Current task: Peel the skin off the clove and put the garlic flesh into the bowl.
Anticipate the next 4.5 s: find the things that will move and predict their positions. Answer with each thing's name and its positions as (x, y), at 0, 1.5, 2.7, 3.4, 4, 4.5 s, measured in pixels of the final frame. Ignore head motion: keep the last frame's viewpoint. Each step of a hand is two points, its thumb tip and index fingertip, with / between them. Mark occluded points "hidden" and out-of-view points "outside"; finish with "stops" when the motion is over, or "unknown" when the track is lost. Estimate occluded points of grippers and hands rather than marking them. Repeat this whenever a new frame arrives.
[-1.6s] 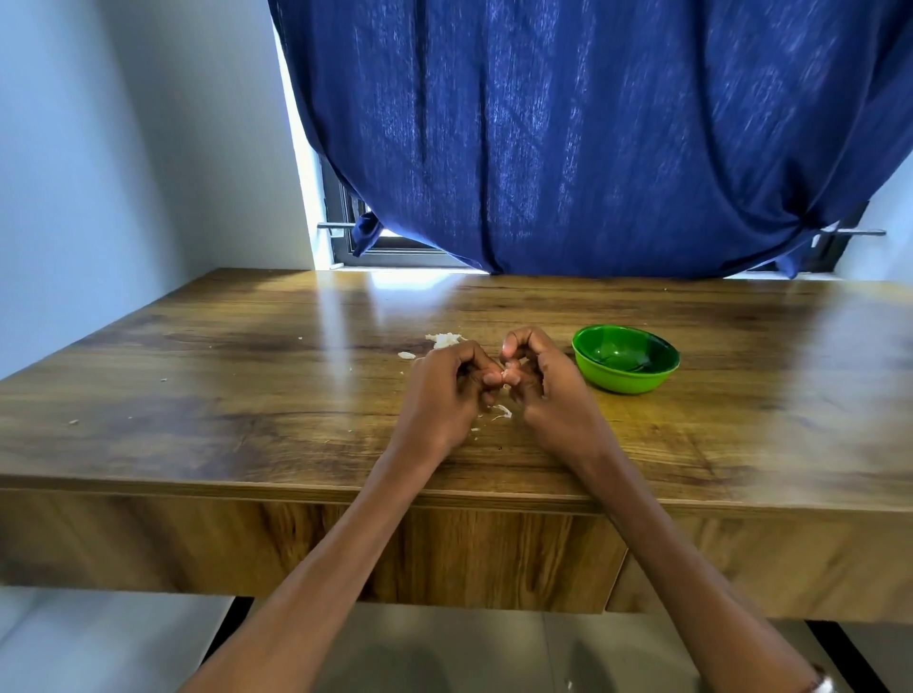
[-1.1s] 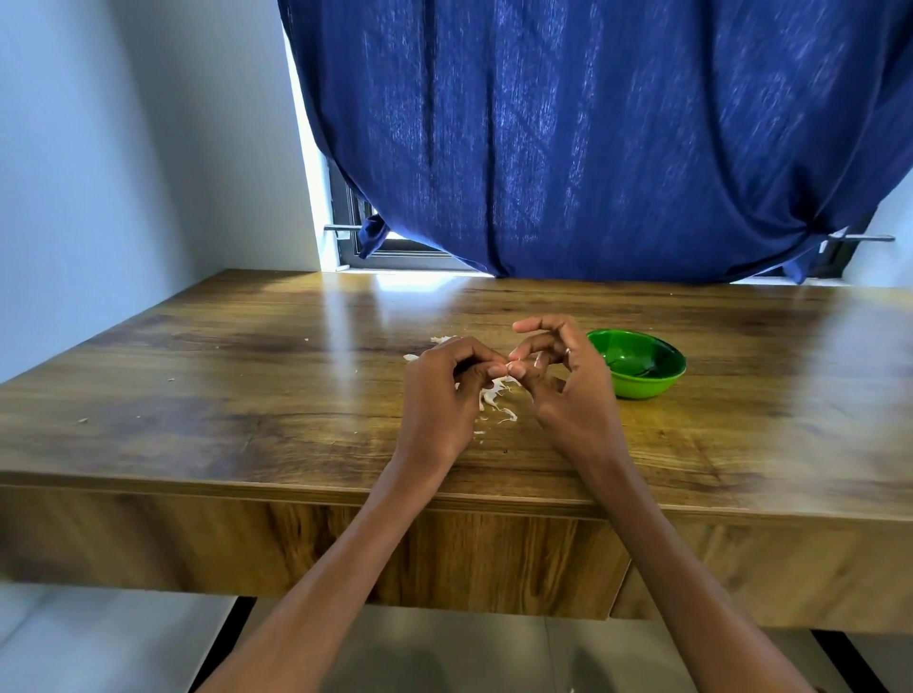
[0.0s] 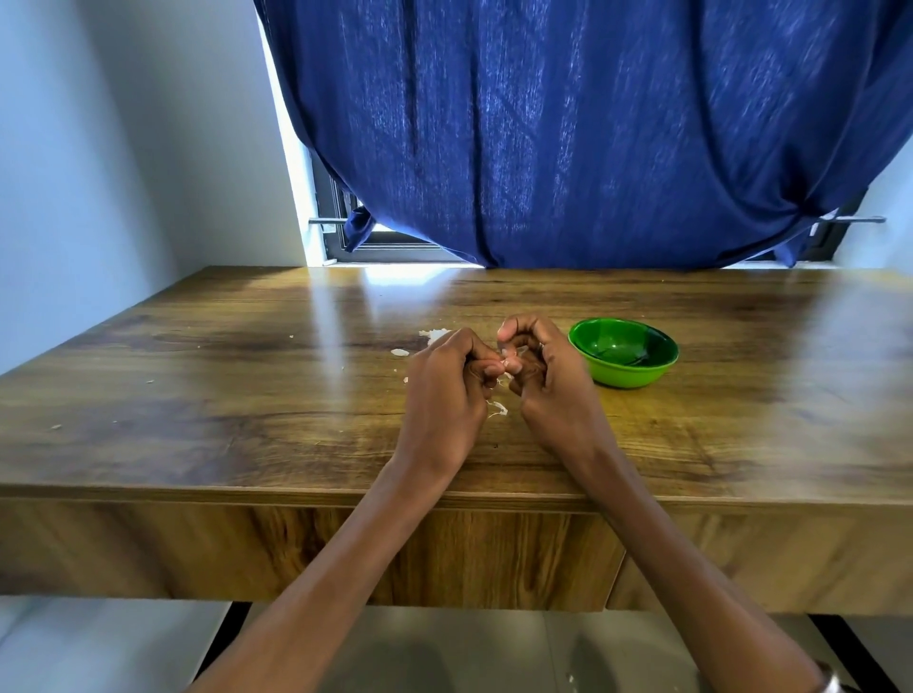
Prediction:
garlic clove: (504, 359) (491, 346) (477, 336) (492, 347) stops
left hand: (472, 364)/(496, 363) (488, 352)/(490, 346) (473, 341)/(470, 332) (493, 361)/(487, 343) (495, 358)/(494, 340) (488, 362)/(491, 353)
right hand: (511, 367)/(496, 339) (508, 364)/(498, 325) (504, 369)/(495, 338) (501, 353)/(495, 346) (504, 356)/(498, 352) (500, 359)/(498, 359)

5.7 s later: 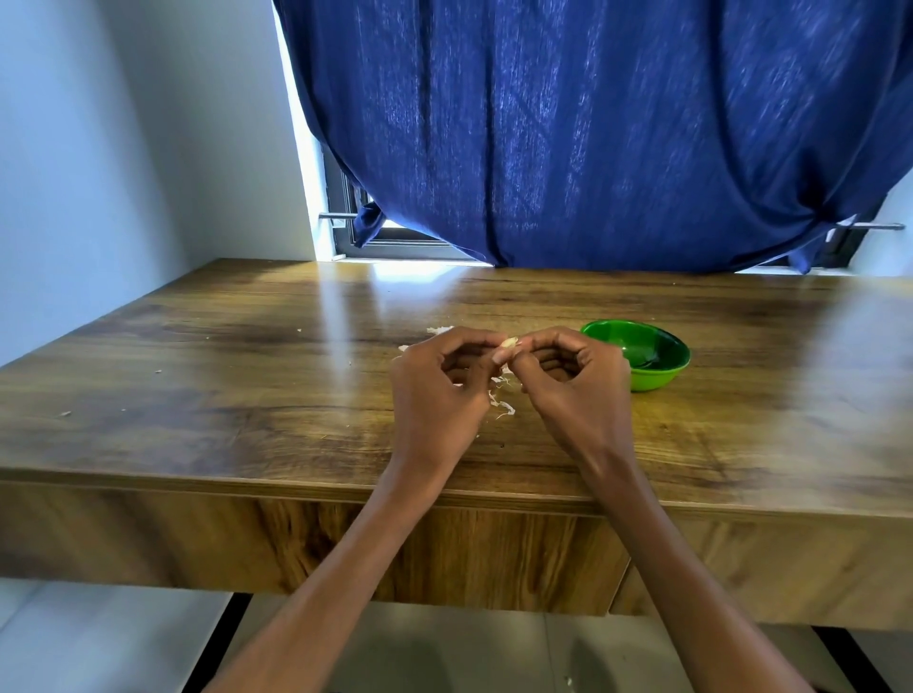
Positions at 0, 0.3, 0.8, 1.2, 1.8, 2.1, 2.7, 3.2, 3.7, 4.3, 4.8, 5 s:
garlic clove: (509, 343) (503, 346) (497, 344) (501, 344) (488, 340) (495, 346) (513, 341) (636, 333) hidden hidden hidden hidden
left hand: (497, 351)/(503, 337) (495, 347)/(496, 335) (486, 346)/(489, 336) (490, 350)/(495, 337) (479, 346)/(478, 331) (491, 356)/(479, 332) (476, 356)/(473, 328) (453, 353)/(457, 333) (413, 323)/(433, 300) (426, 326)/(440, 321) (454, 342)/(466, 321) (475, 361)/(492, 319)
right hand: (516, 353)/(508, 352) (508, 350)/(506, 353) (519, 356)/(502, 354) (498, 349)/(504, 355) (544, 388)/(505, 343) (537, 341)/(517, 326) (526, 351)/(521, 335) (651, 325)/(640, 323) (637, 307)/(610, 299) (466, 395)/(459, 387) (494, 362)/(486, 355) (498, 360)/(492, 357)

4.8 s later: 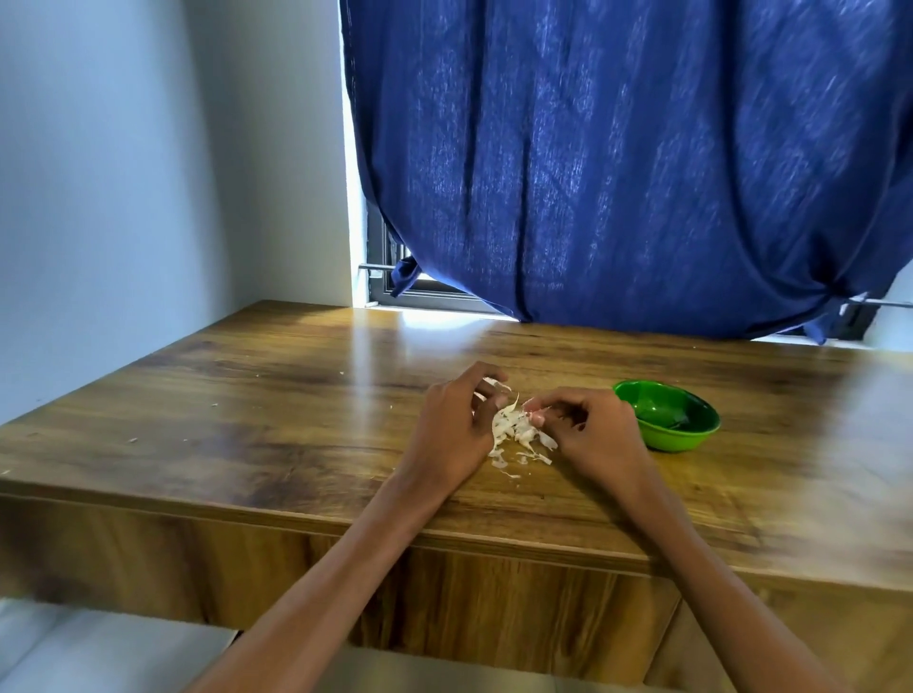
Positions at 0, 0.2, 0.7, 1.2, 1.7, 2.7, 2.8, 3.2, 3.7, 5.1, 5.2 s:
garlic clove: (534, 413) (536, 411) (534, 420) (532, 419) (528, 410) (529, 414) (533, 411) (534, 399) stops
left hand: (497, 395)/(508, 375) (515, 414)/(534, 376) (525, 417)/(533, 402) (533, 422)/(532, 401) (512, 409)/(515, 392) (504, 417)/(504, 405) (507, 417)/(508, 406) (523, 394)/(519, 379) (536, 401)/(529, 377) (538, 397)/(519, 361) (538, 397)/(517, 361)
right hand: (532, 415)/(526, 408) (538, 414)/(532, 411) (542, 417)/(530, 407) (535, 423)/(529, 415) (535, 427)/(526, 387) (525, 427)/(536, 426) (528, 422)/(542, 424) (534, 402)/(531, 400) (545, 401)/(545, 391) stops

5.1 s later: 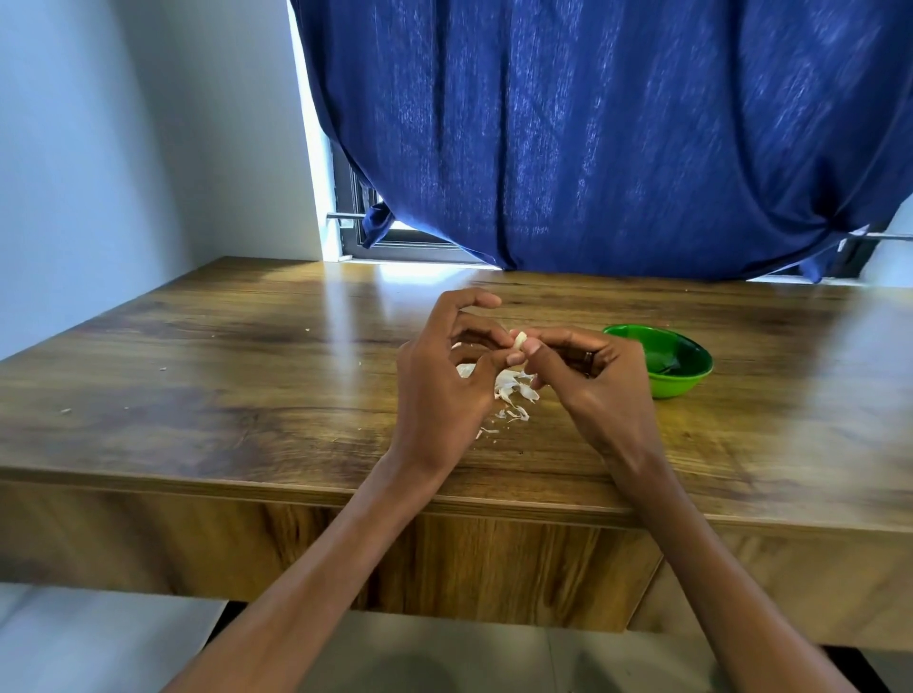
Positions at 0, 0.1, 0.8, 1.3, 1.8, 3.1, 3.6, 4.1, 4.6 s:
garlic clove: (519, 340) (517, 341) (516, 348) (517, 355) (518, 356) (520, 355) (520, 356) (522, 360) (513, 341)
left hand: (514, 344)/(493, 304) (514, 344)/(490, 304) (512, 349)/(498, 322) (503, 351)/(503, 328) (491, 359)/(500, 337) (484, 366)/(501, 338) (485, 368)/(502, 346) (490, 371)/(504, 353) (505, 345)/(495, 324)
right hand: (528, 343)/(518, 335) (525, 346)/(515, 338) (523, 355)/(515, 346) (521, 358)/(512, 350) (527, 363)/(516, 354) (530, 357)/(516, 347) (528, 358)/(521, 348) (528, 360)/(523, 350) (529, 345)/(517, 336)

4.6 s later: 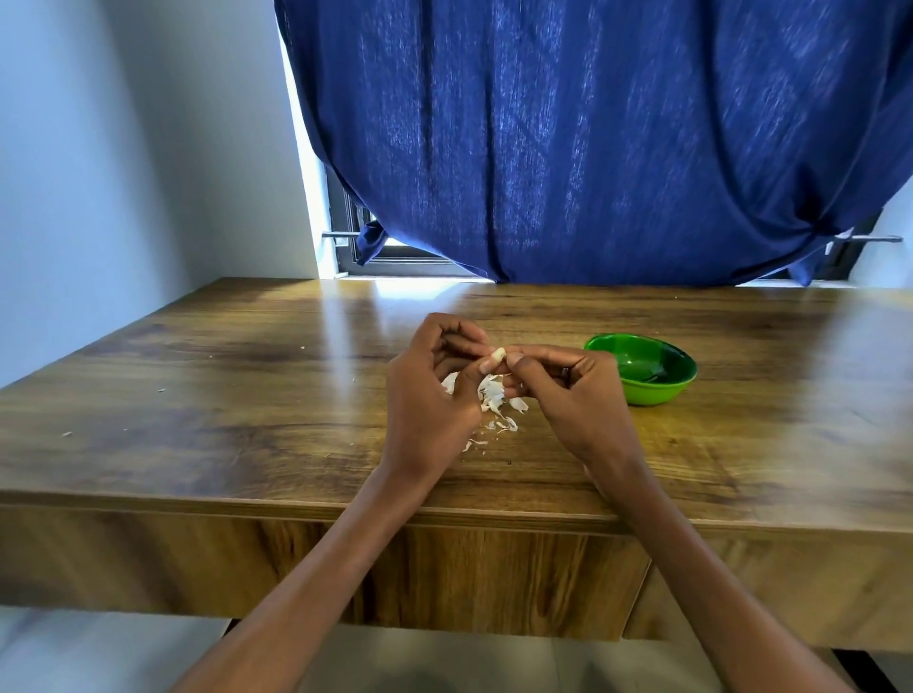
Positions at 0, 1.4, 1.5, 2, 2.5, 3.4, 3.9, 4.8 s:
left hand: (490, 359)/(479, 338) (503, 372)/(486, 347) (501, 370)/(483, 347) (495, 367)/(478, 349) (493, 369)/(462, 362) (490, 367)/(464, 363) (486, 362)/(455, 363) (491, 365)/(462, 362)
right hand: (513, 358)/(501, 349) (507, 371)/(505, 370) (509, 371)/(505, 371) (511, 368)/(504, 368) (498, 368)/(502, 360) (505, 363)/(502, 366) (505, 365)/(501, 362) (504, 363)/(501, 369)

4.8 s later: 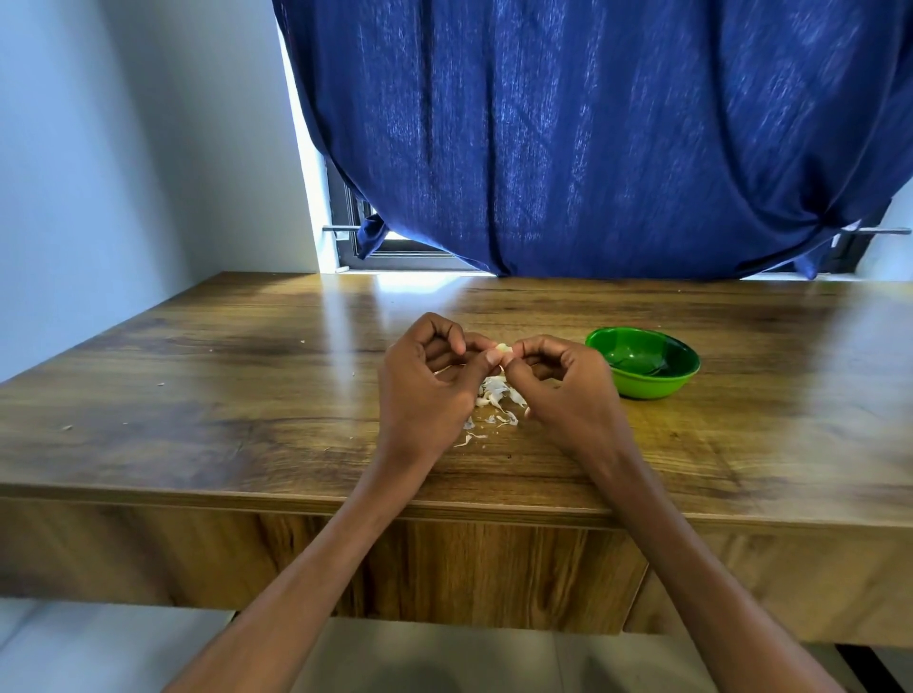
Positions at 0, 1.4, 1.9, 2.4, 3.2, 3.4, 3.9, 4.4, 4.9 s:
garlic clove: (504, 350) (491, 355) (494, 358) (501, 353) (491, 354) (489, 351) (482, 349) (493, 352) (490, 356)
left hand: (490, 358)/(461, 355) (477, 356)/(480, 343) (485, 361)/(487, 353) (498, 359)/(497, 346) (497, 361)/(491, 354) (485, 356)/(490, 345) (479, 350)/(481, 339) (493, 357)/(493, 343) (491, 364)/(489, 355)

